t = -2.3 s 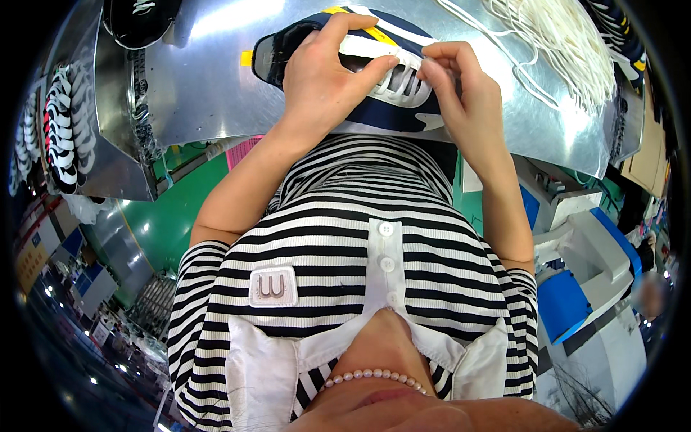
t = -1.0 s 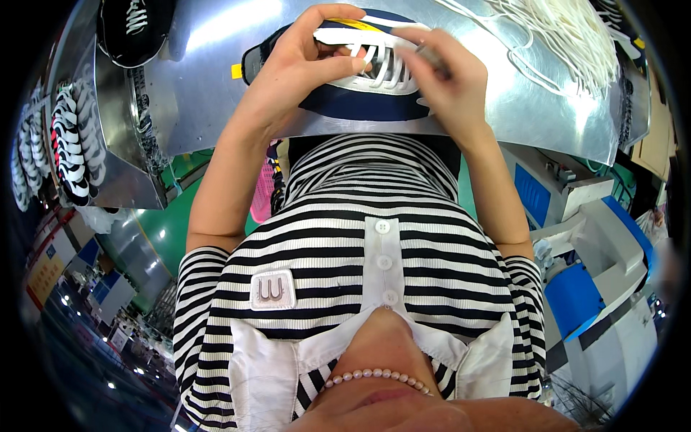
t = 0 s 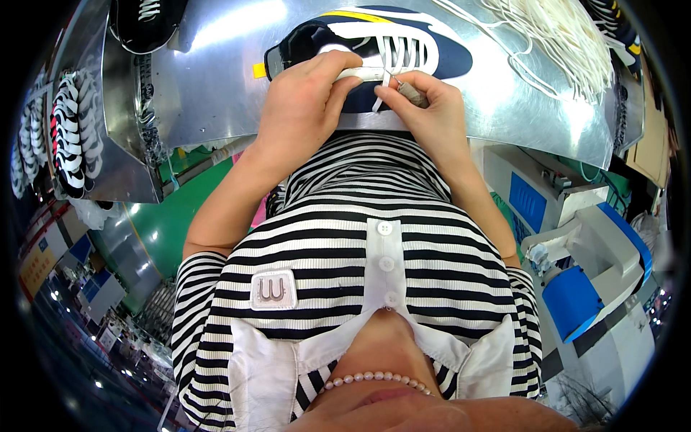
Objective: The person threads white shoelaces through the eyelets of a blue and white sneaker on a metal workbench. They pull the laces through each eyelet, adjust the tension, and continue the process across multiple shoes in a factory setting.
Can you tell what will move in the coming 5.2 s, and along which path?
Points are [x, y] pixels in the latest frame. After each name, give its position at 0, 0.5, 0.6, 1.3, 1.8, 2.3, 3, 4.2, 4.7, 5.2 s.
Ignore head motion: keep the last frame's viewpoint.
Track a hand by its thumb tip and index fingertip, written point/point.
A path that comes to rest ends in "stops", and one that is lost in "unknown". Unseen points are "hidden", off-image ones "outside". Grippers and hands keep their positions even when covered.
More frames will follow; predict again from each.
navy and white sneaker upper: [367, 56] [361, 56] [363, 57] [364, 61] [358, 81] [308, 68] [151, 20] [136, 25] stops
navy and white sneaker upper: hidden hidden hidden hidden hidden hidden hidden [327, 45] [305, 42] [313, 43]
lacing hook tool: [409, 92] [418, 71] [420, 87] [430, 59] [436, 42] [386, 22] outside [454, 39] [390, 27] [397, 44]
white shoelace: [391, 59] [386, 53] [391, 53] [397, 63] [397, 86] [352, 56] [151, 21] [144, 21] stops
white shoelace: hidden hidden hidden hidden hidden hidden hidden [402, 99] [384, 103] [383, 98]
left hand: [355, 81]/[354, 63] [372, 77]/[363, 59] [371, 78]/[363, 59] [365, 92]/[372, 71] [353, 116]/[347, 96] [261, 97]/[284, 79] outside [224, 52]/[225, 43] [341, 11]/[371, 36] [357, 37]/[363, 34]
right hand: [380, 93]/[384, 89] [388, 63]/[398, 53] [392, 86]/[405, 73] [414, 99]/[417, 94] [423, 42]/[427, 36] [361, 25]/[363, 17] outside [430, 49]/[417, 30] [363, 28]/[381, 10] [370, 49]/[394, 28]

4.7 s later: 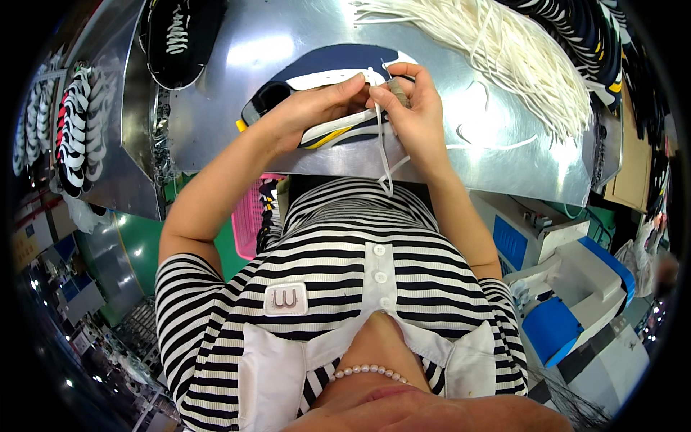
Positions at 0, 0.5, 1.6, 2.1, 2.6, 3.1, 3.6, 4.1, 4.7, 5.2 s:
navy and white sneaker upper: [324, 95] [332, 98] [330, 112] [340, 99] [336, 88] [280, 66] [326, 96] [326, 99] [326, 97] [330, 102]
lacing hook tool: [396, 90] [401, 110] [422, 134] [450, 92] [447, 68] [386, 176] [419, 101] hidden hidden [378, 107]
white shoelace: [384, 157] [385, 154] [375, 158] [378, 152] [374, 145] [365, 134] [378, 121] [395, 88] [366, 77] [383, 86]
left hand: [359, 73]/[379, 95] [369, 99]/[373, 94] [364, 127]/[372, 123] [363, 117]/[368, 111] [347, 112]/[346, 94] [290, 39]/[281, 11] [333, 111]/[331, 100] [340, 95]/[337, 87] [367, 96]/[348, 91] [362, 101]/[354, 90]
right hand: [373, 89]/[390, 72] [380, 112]/[400, 95] [404, 135]/[406, 111] [405, 107]/[424, 78] [418, 67]/[426, 62] [365, 180]/[374, 179] [385, 107]/[382, 98] [425, 27]/[422, 20] [378, 63]/[388, 52] [377, 110]/[385, 106]

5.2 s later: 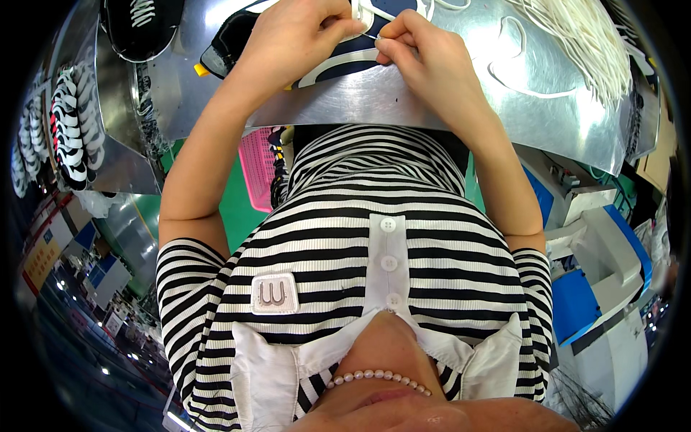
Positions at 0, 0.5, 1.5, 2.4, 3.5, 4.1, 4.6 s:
navy and white sneaker upper: [318, 41] [302, 29] [327, 27] [315, 26] [316, 10] [315, 20] [322, 24]
lacing hook tool: [380, 41] [386, 54] outside outside [393, 6] [393, 0] [413, 28]
white shoelace: [383, 15] [374, 10] [365, 61] [206, 43] [373, 53] [391, 57] [386, 72]
left hand: [358, 35]/[348, 23] [320, 56]/[338, 33] [332, 8]/[339, 2] [93, 108]/[89, 112] outside outside/[354, 26] [353, 20]/[350, 21]
right hand: [380, 45]/[390, 39] [376, 65]/[394, 50] outside/[400, 5] outside [350, 5]/[348, 4] [365, 7]/outside [383, 25]/[388, 17]

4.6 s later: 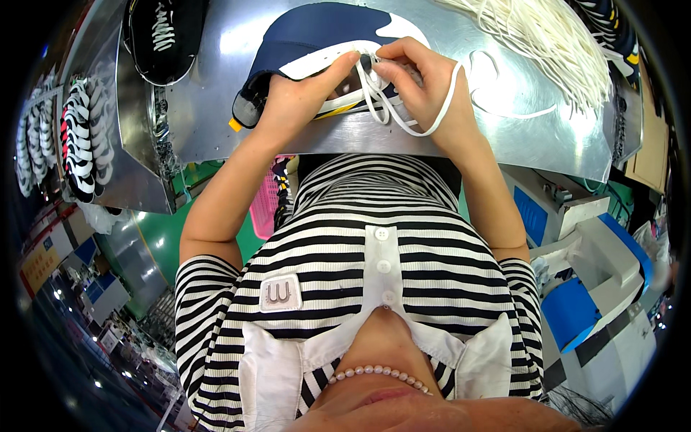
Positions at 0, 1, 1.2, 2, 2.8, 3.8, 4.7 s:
navy and white sneaker upper: [329, 63] [334, 60] [339, 66] [343, 71] [338, 75] [323, 78] [341, 103]
lacing hook tool: [405, 67] [378, 31] [395, 25] [388, 104] [394, 110] [370, 86] [387, 77]
white shoelace: [383, 106] [388, 102] [394, 94] [375, 135] [365, 112] [351, 124] [362, 117]
left hand: [356, 60]/[353, 60] [363, 57]/[356, 42] [329, 74]/[345, 63] [350, 90]/[342, 75] [355, 111]/[351, 100] [333, 117]/[339, 111] [356, 85]/[341, 55]
right hand: [380, 65]/[385, 57] [375, 38]/[375, 29] [381, 28]/[387, 20] [382, 110]/[387, 98] [375, 113]/[390, 105] [352, 99]/[348, 86] [365, 79]/[358, 60]

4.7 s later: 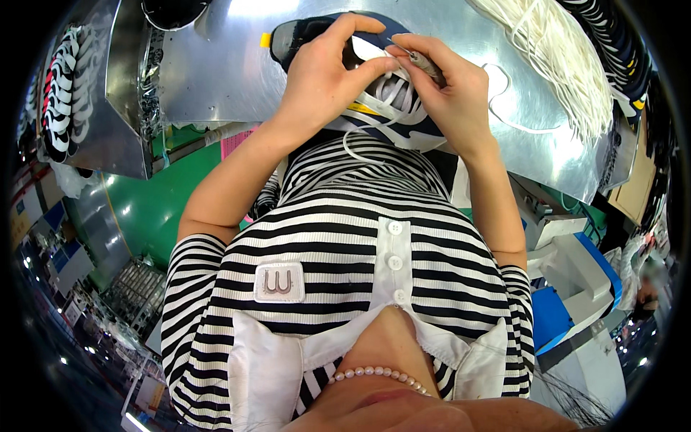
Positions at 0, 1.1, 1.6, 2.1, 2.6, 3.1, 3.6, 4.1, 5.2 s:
navy and white sneaker upper: [367, 81] [360, 56] [373, 39] [392, 33] [374, 36] [365, 42] [368, 45] [378, 44] [375, 60]
lacing hook tool: [424, 65] hidden [450, 26] [448, 88] [447, 93] [447, 53] [454, 53] [453, 89] hidden
white shoelace: [389, 99] [387, 84] [408, 64] [414, 70] [417, 60] [415, 44] [418, 45] [424, 52] [409, 57]
left hand: [389, 66]/[377, 33] [360, 33]/[360, 13] [352, 31]/outside [403, 64]/[403, 50] [383, 52]/[384, 38] [395, 62]/[384, 44] [398, 63]/[390, 45] [401, 62]/[392, 43] [392, 78]/[393, 63]
right hand: [401, 62]/[399, 41] [403, 48]/[409, 32] [441, 26]/[451, 17] [429, 79]/[424, 87] [419, 92]/[412, 84] [422, 40]/[424, 33] [426, 45]/[430, 35] [433, 88]/[443, 74] [406, 80]/[426, 71]

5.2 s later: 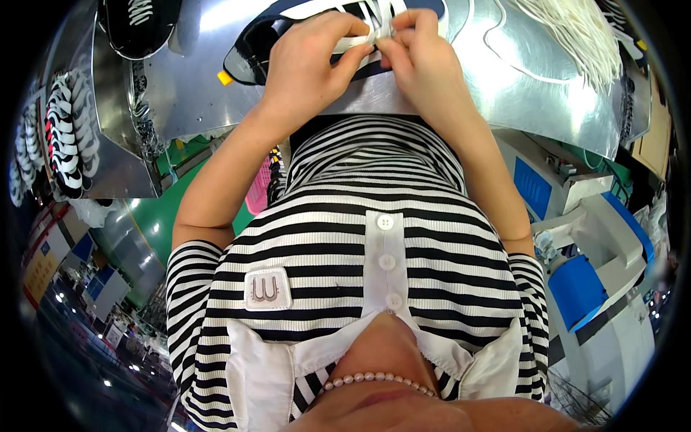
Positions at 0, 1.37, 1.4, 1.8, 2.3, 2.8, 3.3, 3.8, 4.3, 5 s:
navy and white sneaker upper: [340, 35] [336, 40] [336, 41] [328, 43] [334, 46] [333, 51] [328, 44] [326, 36] [324, 26] [350, 16]
lacing hook tool: hidden [412, 2] outside outside [401, 10] [398, 10] [396, 10] [394, 10] [412, 19] [365, 113]
white shoelace: [378, 24] [366, 38] [366, 38] [367, 31] [370, 37] [365, 47] [363, 39] [361, 31] [360, 22] [347, 25]
left hand: [363, 49]/[360, 33] [341, 18]/outside [337, 12]/outside outside/[342, 0] [367, 26]/[349, 3] [353, 33]/[352, 8] [332, 26]/outside [336, 17]/outside [330, 25]/outside outside
right hand: [380, 47]/[399, 34] [374, 7]/outside [369, 6]/outside outside [369, 9]/outside [374, 32]/[380, 25] [347, 22]/outside [390, 13]/[389, 7] [378, 12]/outside [334, 112]/[326, 107]

